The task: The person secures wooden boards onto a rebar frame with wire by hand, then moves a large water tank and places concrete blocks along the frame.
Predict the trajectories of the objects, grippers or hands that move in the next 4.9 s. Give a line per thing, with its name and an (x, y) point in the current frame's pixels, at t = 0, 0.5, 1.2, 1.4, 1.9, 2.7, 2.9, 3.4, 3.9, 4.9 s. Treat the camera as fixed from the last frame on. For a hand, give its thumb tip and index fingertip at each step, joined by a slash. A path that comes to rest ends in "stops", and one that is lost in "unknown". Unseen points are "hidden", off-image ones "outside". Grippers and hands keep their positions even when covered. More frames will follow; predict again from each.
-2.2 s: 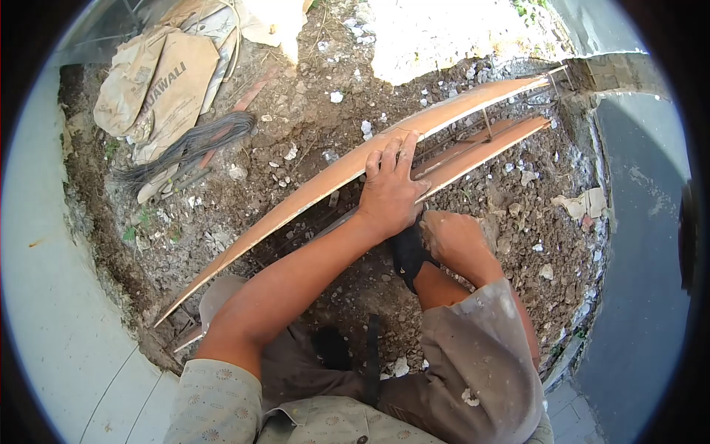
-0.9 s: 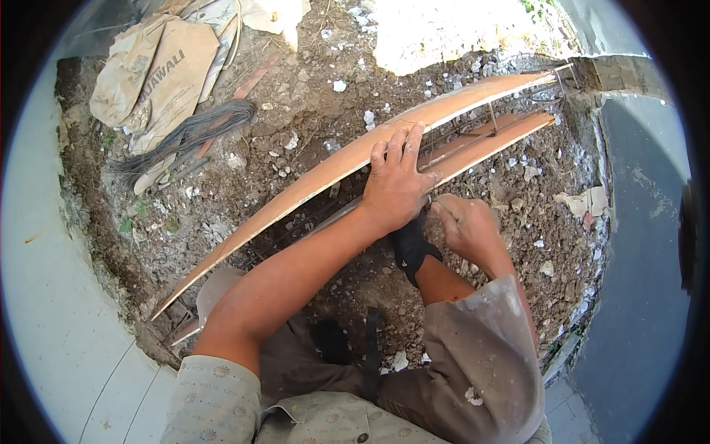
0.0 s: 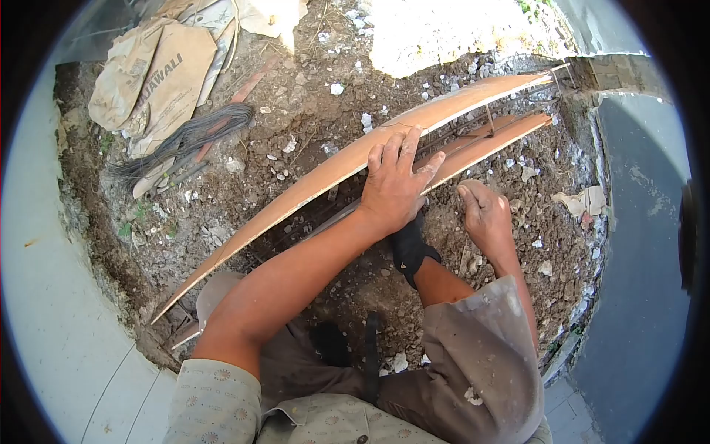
long brown wooden board: (344, 164) (344, 164) (349, 162) (346, 161) (282, 205) (346, 166) stops
long brown wooden board: (355, 209) (355, 209) (369, 223) (358, 224) (317, 251) (404, 208) (395, 217) (375, 257) stops
bundle of dark tie wire: (182, 140) (182, 140) (182, 140) (182, 140) (182, 140) (167, 127) (125, 96) (289, 126) (236, 160) (217, 181)
left hand: (420, 196)/(443, 158) (421, 193)/(441, 150) (343, 178)/(340, 163) (339, 180)/(339, 168) (337, 189)/(332, 176) (172, 134)/(163, 124) (108, 122)/(100, 102) (273, 251)/(294, 189) (198, 274)/(208, 250) (264, 428)/outside
right hand: (454, 195)/(456, 198) (435, 205)/(440, 212) (447, 199)/(461, 159) (426, 207)/(433, 160) (436, 216)/(429, 160) (442, 211)/(437, 163) (446, 213)/(439, 164) unknown

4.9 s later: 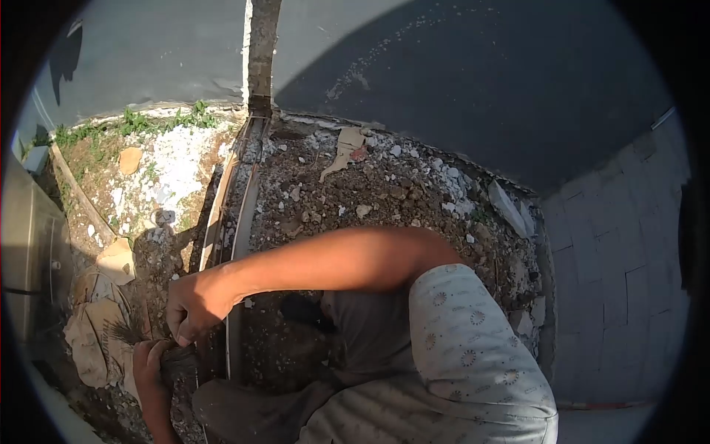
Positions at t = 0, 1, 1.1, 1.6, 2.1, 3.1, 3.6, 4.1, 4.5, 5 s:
bundle of dark tie wire: (158, 350) (113, 367) (125, 371) stops
thin strand of tie wire: (180, 341) (212, 110) (205, 119) (161, 172) (141, 290) hidden hidden hidden hidden hidden
left hand: (163, 363)/(162, 342) (109, 380)/(98, 366) (116, 378)/(102, 368) outside unknown
right hand: (185, 342)/(185, 343) (238, 98)/(252, 116) (222, 110)/(235, 130) (159, 157)/(179, 169) (138, 289)/(143, 281) unknown

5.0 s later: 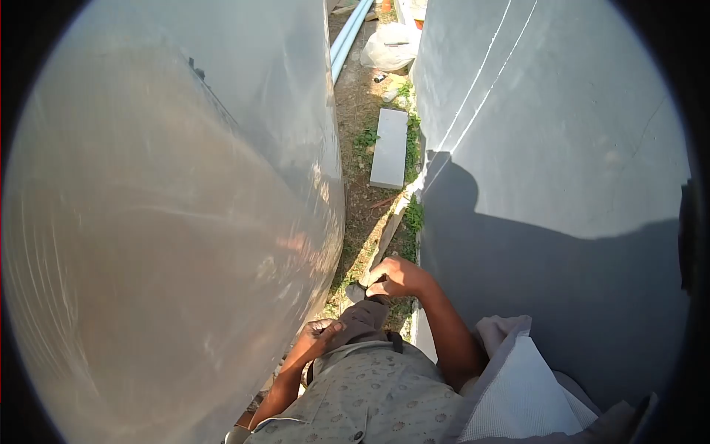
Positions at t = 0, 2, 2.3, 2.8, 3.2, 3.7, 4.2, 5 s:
long white concrete block: (389, 148) (385, 145) (382, 130) hidden hidden hidden hidden hidden
left hand: (340, 326)/(342, 333) (332, 247)/(330, 257) (328, 213)/(333, 223) (327, 222)/(328, 227) (348, 255)/(346, 254) (365, 380)/(363, 376) (409, 422)/(408, 419) (391, 435)/(388, 432)
right hand: (372, 292)/(372, 285) (386, 158)/(396, 165) (382, 143)/(397, 141) (335, 111)/(335, 106) (304, 146)/(293, 144) (300, 208)/(286, 207) (299, 280)/(283, 279) (293, 349)/(277, 343)

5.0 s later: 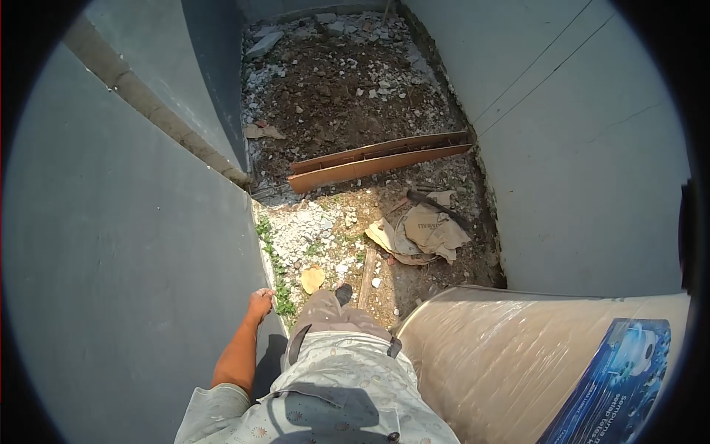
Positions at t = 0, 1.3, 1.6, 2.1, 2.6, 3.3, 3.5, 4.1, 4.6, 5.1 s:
thin strand of tie wire: hidden hidden (319, 170) (284, 179) (276, 187) stops
long white concrete block: hidden (342, 130) (345, 138) (310, 164) (302, 179) stops
left hand: (271, 292)/(275, 294) (326, 142)/(332, 166) (329, 165)/(330, 188) (290, 174)/(287, 197) (285, 181)/(280, 201) (285, 180)/(279, 198) (285, 185)/(279, 201) (285, 181)/(285, 195) (286, 181)/(279, 202) (285, 182)/(276, 203)
right hand: (408, 372)/(422, 361) (391, 131)/(377, 114) (380, 122)/(363, 114) (358, 162)/(345, 151) (348, 178)/(337, 170) (347, 160)/(352, 170) (344, 163)/(351, 170) (343, 165)/(361, 170) (347, 167)/(363, 172) (345, 164)/(353, 170)

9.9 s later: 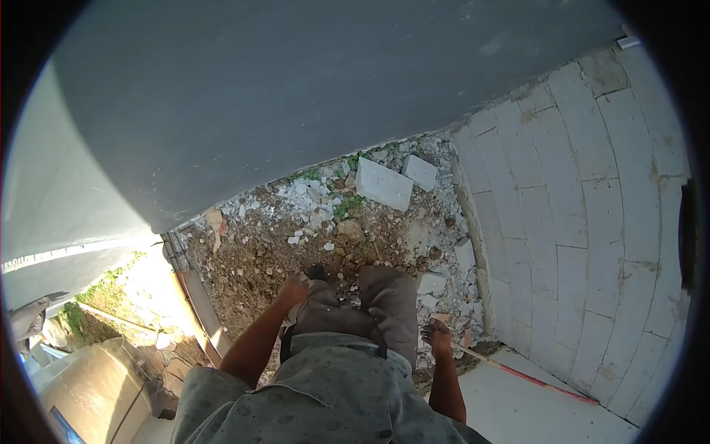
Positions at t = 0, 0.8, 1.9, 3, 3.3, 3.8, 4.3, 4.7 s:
thin strand of tie wire: hidden hidden (324, 367) (296, 392) (302, 395) (301, 387) (313, 359) (321, 341)
medium white concrete block: (384, 184) (384, 184) (375, 174) (253, 357) (253, 364) stops
left hand: (304, 282)/(301, 283) (344, 310)/(343, 311) (316, 350)/(315, 351) (299, 393)/(295, 392) (303, 395)/(300, 395) (298, 386)/(300, 384) (311, 356)/(316, 357) (324, 341)/(326, 344)
right hand: (432, 322)/(428, 323) (383, 203)/(390, 215) (384, 176)/(382, 181) (249, 368)/(251, 356) (257, 373)/(256, 361) (306, 328)/(306, 319) (375, 223)/(376, 213) (404, 179)/(403, 156)

